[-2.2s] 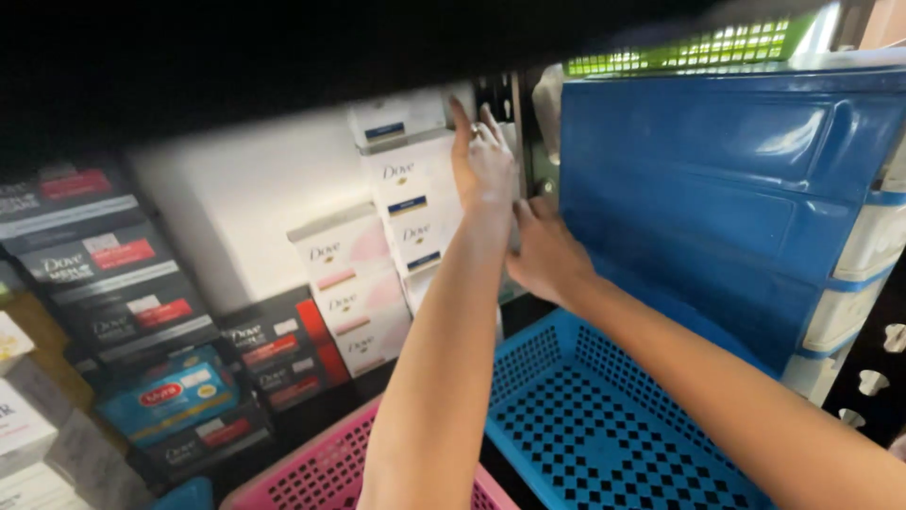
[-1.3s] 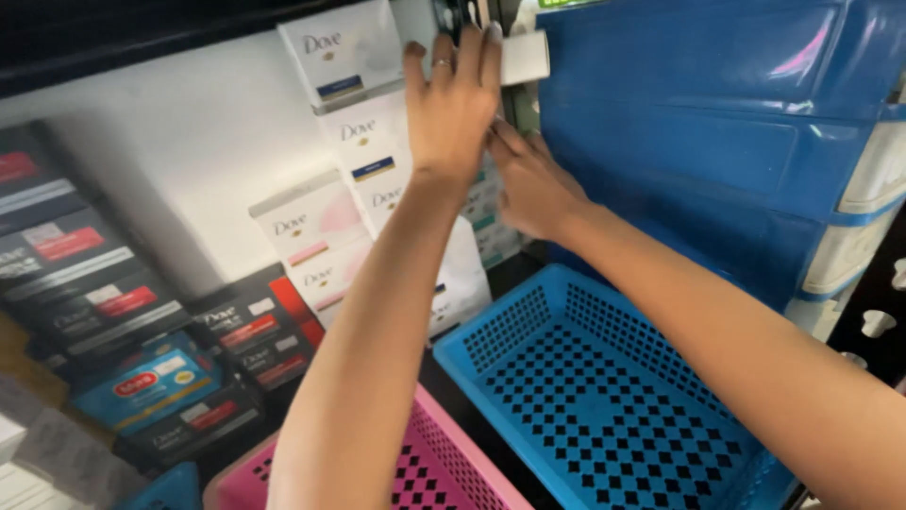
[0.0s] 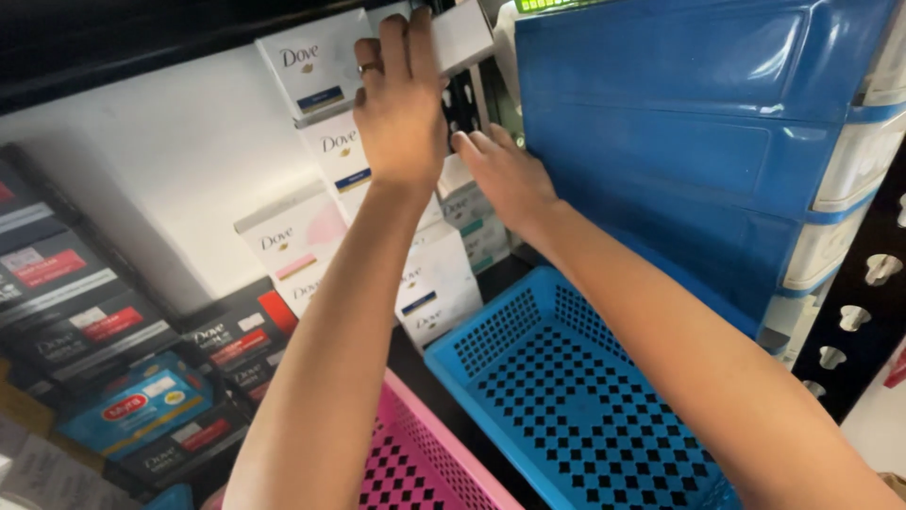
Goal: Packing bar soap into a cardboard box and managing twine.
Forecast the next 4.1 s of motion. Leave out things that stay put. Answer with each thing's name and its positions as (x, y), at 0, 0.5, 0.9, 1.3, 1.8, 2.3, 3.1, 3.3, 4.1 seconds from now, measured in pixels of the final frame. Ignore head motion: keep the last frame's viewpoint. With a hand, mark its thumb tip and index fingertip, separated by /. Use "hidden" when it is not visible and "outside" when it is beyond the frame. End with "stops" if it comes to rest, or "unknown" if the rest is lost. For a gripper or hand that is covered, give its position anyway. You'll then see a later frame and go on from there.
white and teal Dove soap box: (453, 40) outside (614, 192) outside outside outside hidden hidden hidden
white and teal Dove soap box: (457, 173) (520, 154) (621, 344) outside outside outside outside outside outside
left hand: (422, 78)/(413, 11) (486, 43)/outside (588, 236)/(562, 86) outside outside outside outside outside outside
right hand: (486, 170)/(461, 144) (541, 150)/(566, 118) (663, 373)/(677, 314) outside outside outside outside outside outside

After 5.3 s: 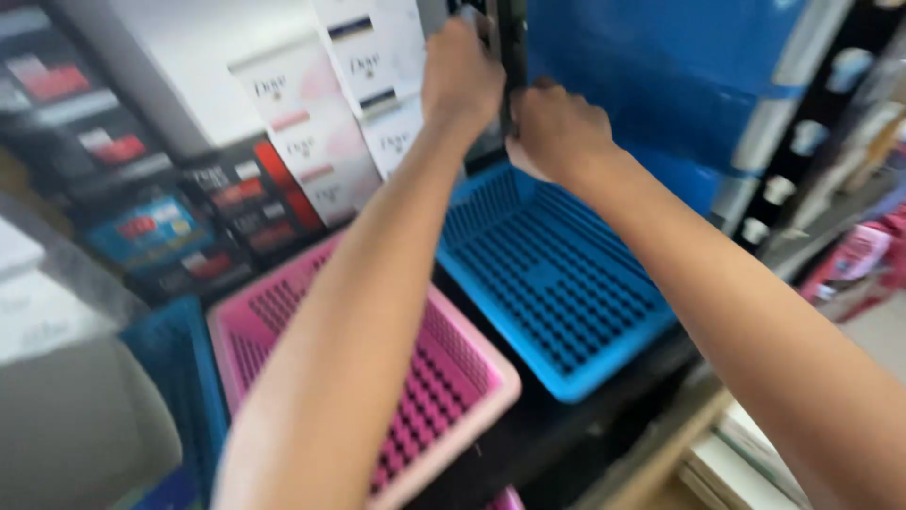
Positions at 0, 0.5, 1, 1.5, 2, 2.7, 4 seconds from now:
white and teal Dove soap box: hidden hidden (493, 56) (510, 25) (508, 30) outside outside
white and teal Dove soap box: hidden hidden hidden hidden hidden (587, 129) outside
left hand: (487, 46)/(489, 36) (465, 76)/(466, 81) (468, 49)/(469, 52) (488, 26)/(489, 11) (481, 39)/(486, 20) (554, 5)/outside outside/(729, 472)
right hand: (520, 132)/(523, 120) (508, 146)/(495, 136) (500, 142)/(491, 134) (456, 143)/(446, 126) (457, 135)/(460, 128) (571, 117)/(594, 72) (778, 439)/(772, 430)

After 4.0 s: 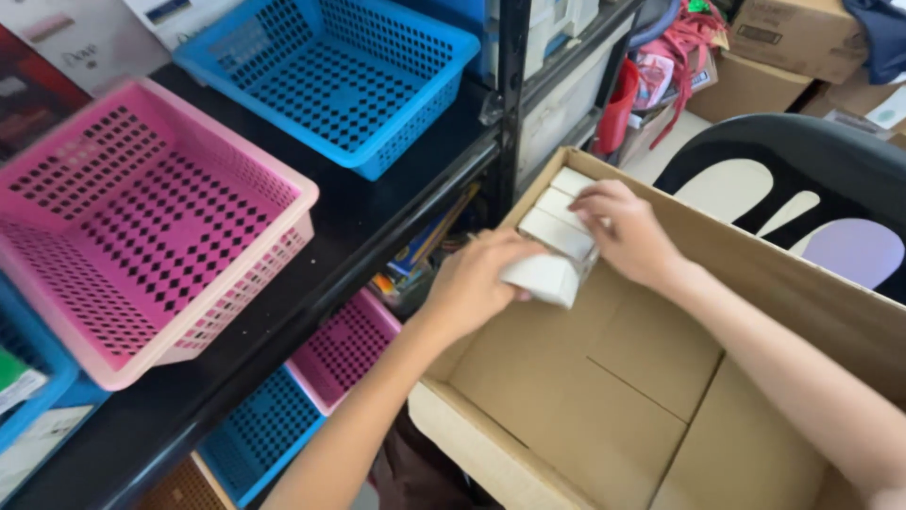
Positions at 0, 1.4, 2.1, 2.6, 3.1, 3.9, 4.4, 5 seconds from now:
white and teal Dove soap box: (542, 278) (540, 287) (551, 277) (506, 277) stops
left hand: (525, 290)/(539, 248) (544, 298)/(547, 284) (535, 242)/(556, 248) (574, 227)/(577, 225) (403, 76)/(388, 90) (152, 31)/outside (149, 13)/outside outside
right hand: (578, 219)/(574, 214) (560, 319)/(562, 306) (575, 295)/(567, 278) (595, 250)/(595, 235) (427, 125)/(419, 94) outside (190, 10)/outside (199, 1)/outside

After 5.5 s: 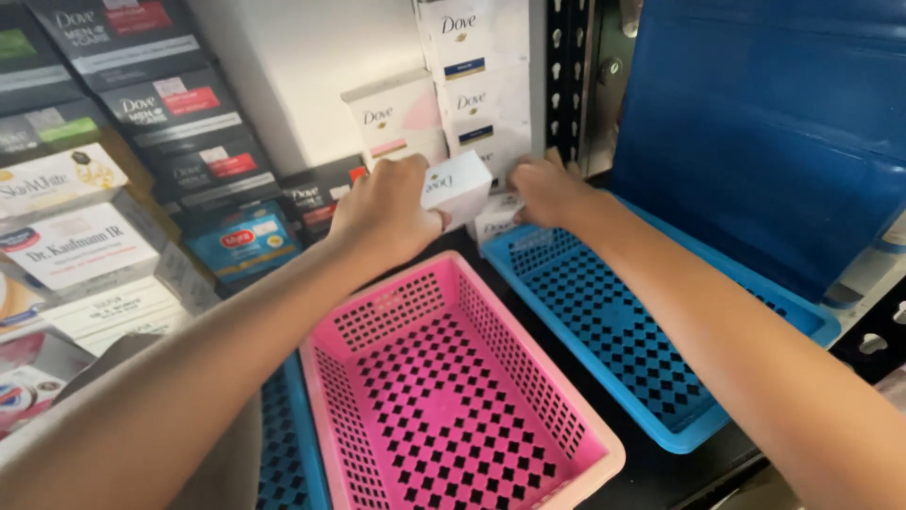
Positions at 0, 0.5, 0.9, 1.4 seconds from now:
white and navy Dove soap box: (456, 187) (467, 159) (621, 402) outside
white and navy Dove soap box: (500, 217) (547, 183) (815, 437) outside
left hand: (443, 221)/(421, 189) (457, 207)/(445, 154) (579, 437)/(622, 386) outside
right hand: (521, 226)/(516, 196) (571, 201)/(566, 155) (832, 493)/(873, 419) outside

